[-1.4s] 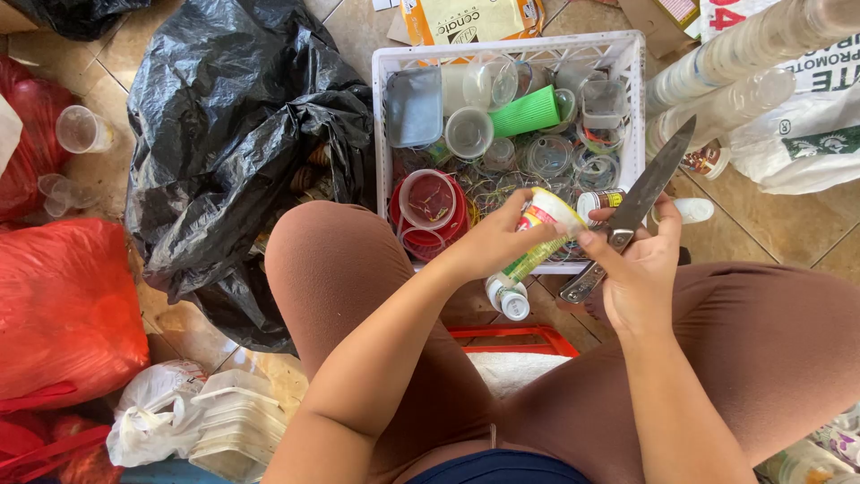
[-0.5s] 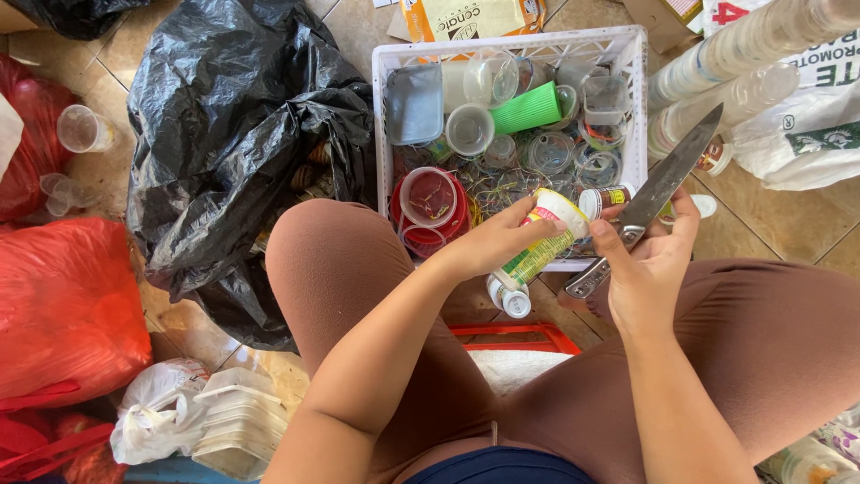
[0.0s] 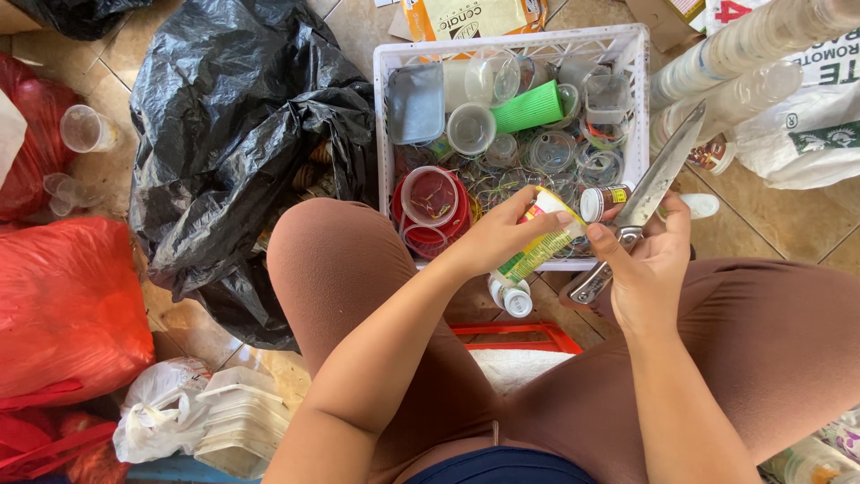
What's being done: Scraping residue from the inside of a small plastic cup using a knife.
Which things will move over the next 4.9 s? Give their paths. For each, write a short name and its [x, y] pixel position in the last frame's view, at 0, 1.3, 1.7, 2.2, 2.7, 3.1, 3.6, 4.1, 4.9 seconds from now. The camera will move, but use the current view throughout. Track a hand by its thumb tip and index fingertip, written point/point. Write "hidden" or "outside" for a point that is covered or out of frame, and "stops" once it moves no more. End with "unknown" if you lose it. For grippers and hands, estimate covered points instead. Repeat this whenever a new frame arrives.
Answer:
yellow-rimmed Teh Gelas plastic cup: [542, 235] [581, 227] [569, 238] [562, 240] [560, 229] [558, 226] [555, 223] [551, 230] [549, 230]
metal kitchen knife: [641, 206] [648, 222] [638, 215] [621, 219] [611, 216] [604, 221] [600, 218] [602, 218] [595, 229]
left hand: [566, 222]/[555, 210] [574, 265]/[568, 181] [579, 251]/[558, 186] [583, 230]/[560, 187] [584, 225]/[556, 178] [581, 223]/[548, 174] [582, 223]/[548, 171] [560, 201]/[557, 169] [549, 187]/[549, 168]
right hand: [592, 224]/[654, 186] [657, 224]/[649, 223] [635, 220]/[630, 226] [622, 217]/[618, 224] [616, 213]/[610, 219] [609, 220]/[605, 224] [605, 218]/[604, 224] [606, 217]/[602, 219] [598, 229]/[590, 231]

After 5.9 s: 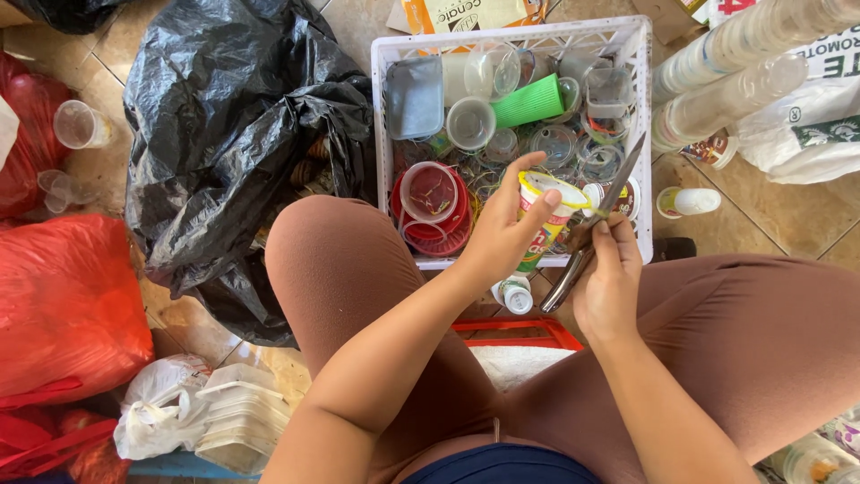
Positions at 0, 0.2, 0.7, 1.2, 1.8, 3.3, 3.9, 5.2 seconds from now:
yellow-rimmed Teh Gelas plastic cup: [546, 218] [545, 211] [551, 217] [555, 220] [550, 222] [530, 219] [530, 216] [549, 199]
metal kitchen knife: [595, 222] [591, 223] [594, 225] [604, 217] [597, 218] [620, 216] [633, 212] [637, 213]
left hand: [557, 192]/[542, 155] [559, 194]/[538, 150] [566, 201]/[547, 160] [575, 208]/[554, 166] [568, 198]/[547, 162] [518, 156]/[550, 159] [508, 152]/[548, 160] [564, 227]/[538, 165]
right hand: [602, 223]/[595, 225] [596, 221]/[592, 223] [596, 225]/[594, 227] [611, 216]/[608, 222] [604, 217]/[600, 222] [623, 200]/[623, 215] [604, 214]/[650, 190] [617, 209]/[636, 188]

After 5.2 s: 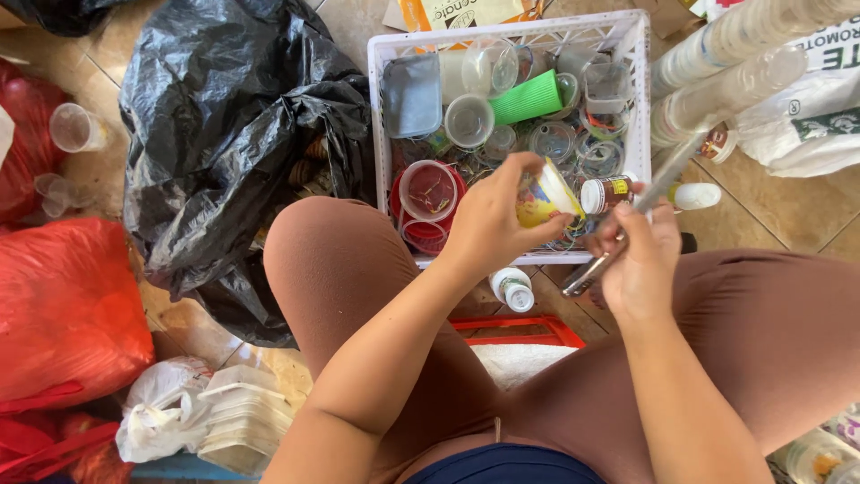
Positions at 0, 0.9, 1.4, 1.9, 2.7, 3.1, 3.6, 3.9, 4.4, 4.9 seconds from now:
yellow-rimmed Teh Gelas plastic cup: [548, 196] [494, 234] [497, 237] [497, 239] [495, 239] [494, 238] [491, 239] [488, 239] [494, 233] [497, 234]
metal kitchen knife: [638, 210] [496, 296] [500, 297] [502, 297] [491, 310] [490, 310] [483, 309] [483, 308] [508, 293] [502, 289]
left hand: [564, 224]/[538, 163] [541, 213]/[543, 208] [542, 215]/[545, 211] [542, 217]/[541, 215] [534, 224]/[538, 215] [533, 224]/[536, 215] [529, 224]/[532, 216] [527, 222]/[531, 215] [535, 214]/[539, 206] [539, 217]/[538, 209]
right hand: [618, 206]/[637, 184] [508, 305]/[483, 271] [507, 305]/[484, 281] [511, 304]/[487, 283] [498, 316]/[470, 294] [491, 314]/[478, 306] [502, 316]/[481, 304] [502, 318]/[481, 307] [509, 296]/[482, 272] [523, 266]/[497, 226]

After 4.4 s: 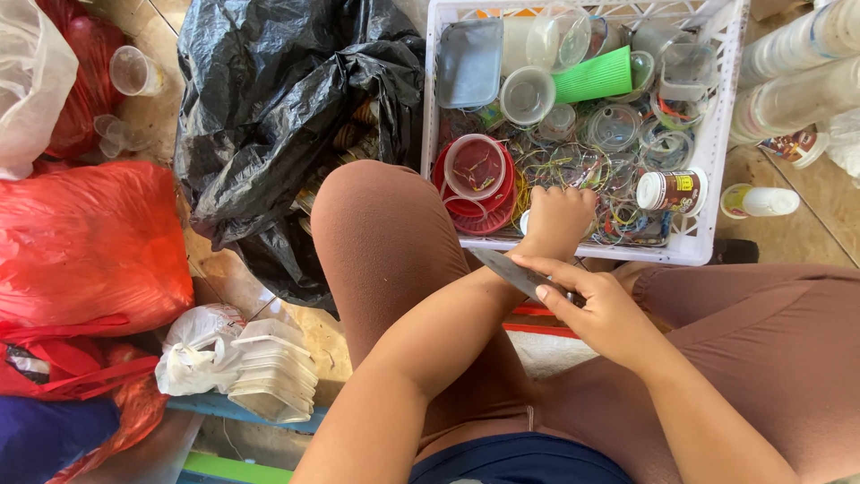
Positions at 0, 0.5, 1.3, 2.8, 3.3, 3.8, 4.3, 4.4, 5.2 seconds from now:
metal kitchen knife: [540, 286] [537, 283] [543, 284] [567, 300] [581, 277] [564, 273] [542, 283] [537, 288] [534, 291]
left hand: [572, 206]/[577, 197] [575, 209]/[575, 201] [570, 219]/[576, 203] [567, 219]/[574, 204] [569, 211]/[571, 209] [574, 214]/[572, 210] [567, 205]/[563, 198] stops
right hand: [542, 290]/[515, 262] [564, 261]/[537, 215] [585, 260]/[556, 201] [608, 250]/[597, 197] [615, 250]/[607, 189] [529, 300]/[600, 195] [543, 283]/[539, 235] [537, 288]/[529, 240] [534, 291]/[519, 247]

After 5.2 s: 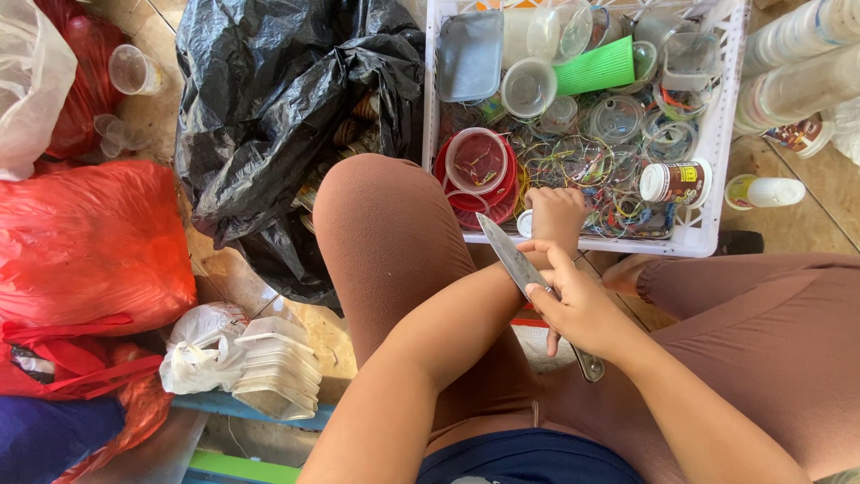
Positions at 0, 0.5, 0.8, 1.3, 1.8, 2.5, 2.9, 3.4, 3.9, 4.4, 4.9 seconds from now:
yellow-rimmed Teh Gelas plastic cup: [525, 223] [526, 223] [525, 222] [521, 223] [524, 223] [531, 219] [529, 222] [531, 226] [545, 244] [546, 226] [578, 208]
metal kitchen knife: [536, 289] [535, 289] [536, 290] [531, 290] [536, 287] [549, 271] [565, 272] [579, 266] [605, 266] [578, 265] [663, 209]
left hand: [584, 206]/[560, 195] [579, 202]/[560, 195] [567, 201]/[560, 196] [557, 206]/[557, 197] [562, 203]/[559, 196] [565, 204]/[563, 197] [568, 205]/[565, 199] [579, 217]/[571, 207] [584, 234]/[579, 211] [603, 227]/[587, 202] [566, 250]/[571, 174]
right hand: [536, 289]/[521, 245] [535, 291]/[517, 248] [535, 295]/[518, 252] [527, 298]/[509, 249] [534, 285]/[520, 241] [548, 266]/[559, 205] [562, 251]/[598, 189] [580, 222]/[613, 182] [562, 225]/[625, 160] [555, 216]/[657, 152] [668, 205]/[690, 159]

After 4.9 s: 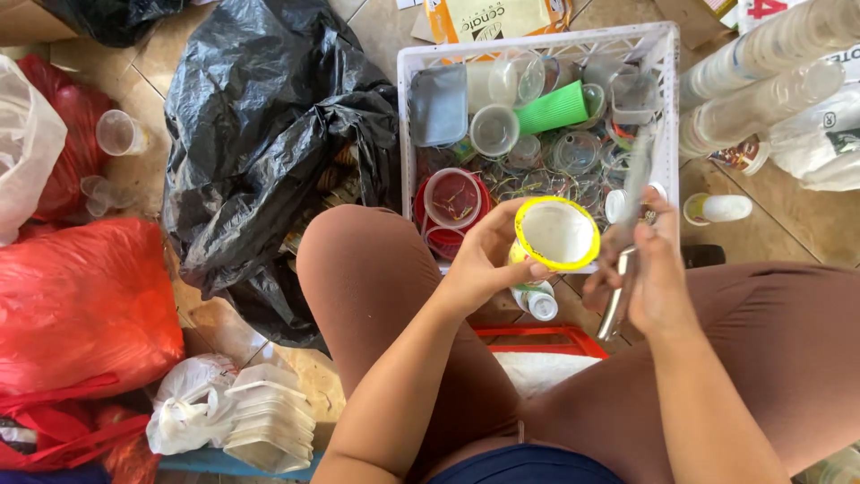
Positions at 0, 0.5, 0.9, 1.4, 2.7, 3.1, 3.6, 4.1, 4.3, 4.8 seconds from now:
yellow-rimmed Teh Gelas plastic cup: [551, 241] [566, 268] [564, 259] [593, 260] [581, 251] [567, 236] [587, 252] [572, 245] [563, 241] [592, 249]
metal kitchen knife: [630, 235] [647, 251] [651, 240] [646, 268] [632, 256] [624, 254] [633, 255] [621, 242] [607, 243] [650, 237]
left hand: [543, 281]/[542, 210] [552, 267]/[582, 237] [550, 246]/[589, 210] [581, 294]/[608, 226] [576, 287]/[590, 222] [570, 277]/[571, 213] [582, 292]/[593, 235] [574, 283]/[576, 228] [566, 269]/[564, 218] [600, 281]/[599, 226]
right hand: [632, 233]/[649, 188] [690, 239]/[639, 254] [682, 236]/[636, 245] [692, 233]/[642, 272] [671, 223]/[605, 277] [667, 227]/[609, 271] [682, 229]/[616, 266] [653, 231]/[598, 280] [641, 231]/[599, 288] [696, 215]/[627, 258]

